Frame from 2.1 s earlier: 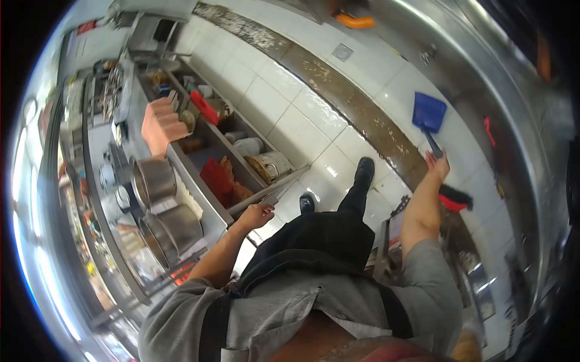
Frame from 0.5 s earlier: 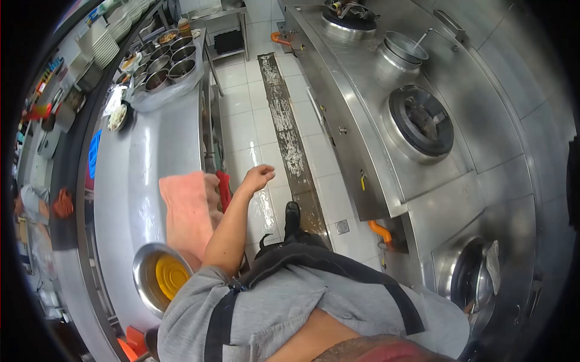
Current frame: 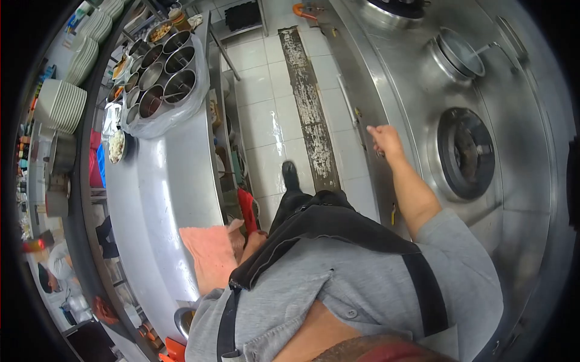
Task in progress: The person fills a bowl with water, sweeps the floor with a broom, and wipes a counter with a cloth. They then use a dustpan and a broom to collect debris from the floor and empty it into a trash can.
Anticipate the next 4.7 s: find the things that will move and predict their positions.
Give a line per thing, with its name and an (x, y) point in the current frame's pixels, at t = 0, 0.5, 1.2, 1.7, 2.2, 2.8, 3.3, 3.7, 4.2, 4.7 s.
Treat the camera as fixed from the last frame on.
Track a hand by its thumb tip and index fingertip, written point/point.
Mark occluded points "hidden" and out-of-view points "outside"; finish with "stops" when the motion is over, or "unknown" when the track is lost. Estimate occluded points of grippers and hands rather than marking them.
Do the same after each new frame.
steel swivel faucet: (498, 48) (498, 48) (498, 48) (508, 56) (508, 51) (508, 54) (508, 54) (508, 54) (508, 54) hidden
left hand: (267, 234)/(265, 232) (249, 93)/(247, 97) (436, 20)/(439, 21) (494, 43)/(499, 45) (498, 47)/(503, 48) (423, 114)/(426, 122) (431, 187)/(431, 192) (411, 311)/(408, 315) (376, 242)/(376, 239) (368, 289)/(370, 285)
right hand: (370, 131)/(377, 143) (377, 145)/(381, 153) (385, 97)/(381, 104) (350, 95)/(343, 98) (354, 99)/(347, 100) (310, 174)/(301, 171) (313, 229)/(305, 222) (284, 232)/(276, 227) (298, 343)/(294, 341) outside

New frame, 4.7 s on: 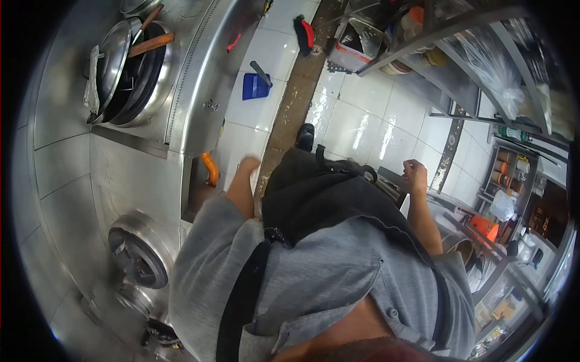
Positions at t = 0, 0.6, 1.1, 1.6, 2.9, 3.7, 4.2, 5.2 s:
red-handled broom: (331, 22) (331, 22) (392, 3) outside outside (367, 17) (361, 5) outside
left hand: (259, 164)/(255, 164) (306, 78)/(304, 76) (310, 74)/(306, 74) (338, 21)/(334, 16) (368, 6)/(364, 7) (360, 37)/(360, 37) (362, 27)/(361, 26) (259, 65)/(255, 66)
right hand: (405, 163)/(406, 162) (388, 42)/(388, 45) outside/(409, 3) outside outside (460, 1)/(452, 13) outside/(458, 2) outside

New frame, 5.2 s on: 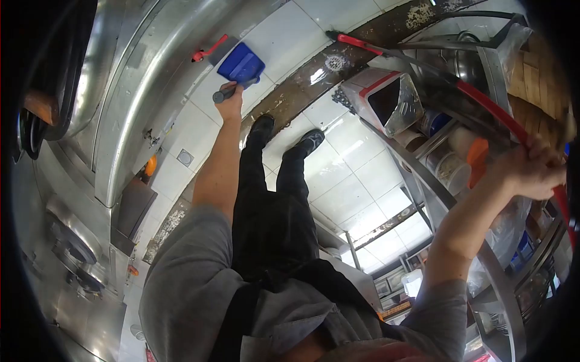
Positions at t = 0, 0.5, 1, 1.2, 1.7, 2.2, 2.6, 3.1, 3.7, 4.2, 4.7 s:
blue dustpan with long handle: (240, 67) (292, 76) (303, 78) (305, 77) (309, 79) (317, 80) (320, 73) (323, 78) (293, 71) (284, 61) (284, 61)
red-handled broom: (467, 89) (449, 90) (447, 61) (440, 59) (438, 87) (461, 110) (444, 114) (430, 150) (447, 110) (481, 98) (532, 131)
left hand: (240, 85)/(234, 82) (277, 106)/(276, 97) (294, 105)/(293, 96) (298, 104)/(299, 95) (314, 90)/(318, 81) (322, 85)/(325, 72) (324, 80)/(327, 67) (325, 87)/(329, 80) (263, 89)/(262, 82) (266, 108)/(247, 97) unknown
right hand: (568, 167)/(545, 174) (552, 167)/(524, 164) (551, 110)/(538, 98) (538, 95)/(517, 99) (519, 142)/(500, 155) (527, 176)/(511, 183) (505, 183)/(485, 189) (486, 215)/(467, 219) (517, 172)/(494, 171) (545, 132)/(534, 117) (527, 128)/(533, 113)

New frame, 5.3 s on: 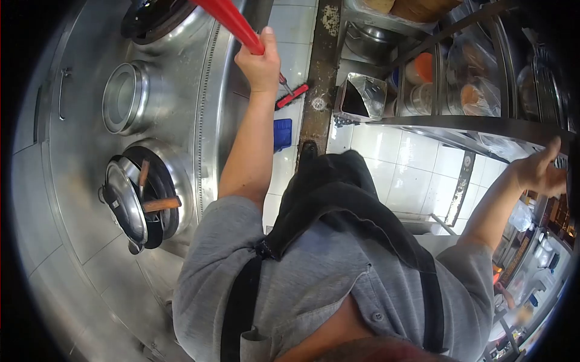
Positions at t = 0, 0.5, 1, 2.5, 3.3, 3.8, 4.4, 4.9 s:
red-handled broom: (254, 43) (230, 48) (246, 44) (333, 81) (380, 164) (410, 214) (380, 205) (374, 231)
left hand: (265, 30)/(266, 46) (246, 32)/(244, 49) (263, 30)/(260, 48) (342, 84)/(333, 86) (373, 159)/(370, 157) (380, 183)/(377, 179) (357, 171)/(353, 170) (356, 193)/(354, 189)

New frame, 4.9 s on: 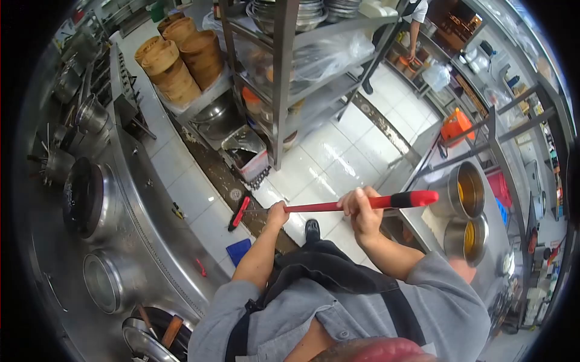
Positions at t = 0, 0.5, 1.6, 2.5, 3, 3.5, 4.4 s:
red-handled broom: (304, 208) (316, 234) (345, 238) (385, 233) (393, 189) (365, 133) (344, 118)
left hand: (287, 209)/(284, 208) (300, 233)/(299, 230) (329, 234)/(327, 235) (371, 225)/(371, 223) (325, 207)/(318, 197) (273, 289)/(274, 295) (227, 243)/(223, 243)
right hand: (358, 190)/(359, 205) (389, 237)/(380, 245) (425, 238)/(422, 244) (435, 264)/(430, 267) (407, 193)/(412, 201) (429, 81)/(428, 87) (401, 49)/(409, 51)

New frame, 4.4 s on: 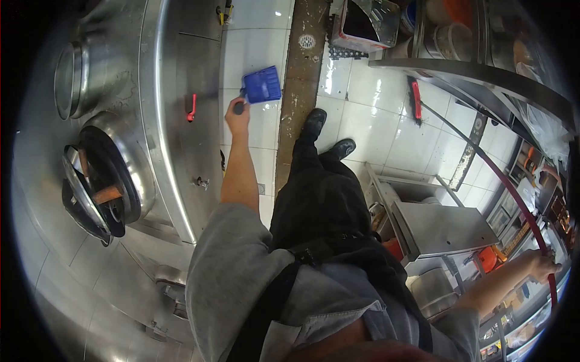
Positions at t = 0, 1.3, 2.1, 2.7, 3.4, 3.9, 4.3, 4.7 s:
blue dustpan with long handle: (261, 86) (296, 59) (295, 58) (293, 57) (300, 53) (312, 55) (310, 62) (307, 60)
red-handled broom: (489, 163) (505, 177) (508, 173) (495, 170) (557, 178) stops
left hand: (245, 103)/(241, 99) (287, 44)/(284, 39) (286, 45)/(283, 40) (293, 49)/(288, 43) (294, 45)/(289, 40) (315, 37)/(309, 34) (292, 49)/(291, 45) (300, 48)/(298, 44)
right hand: (558, 263)/(555, 268) (554, 269)/(552, 274) (561, 255)/(557, 256) (552, 258)/(547, 258) (517, 215)/(513, 215) (425, 207)/(423, 211) (430, 208)/(427, 212) (423, 200)/(421, 205)

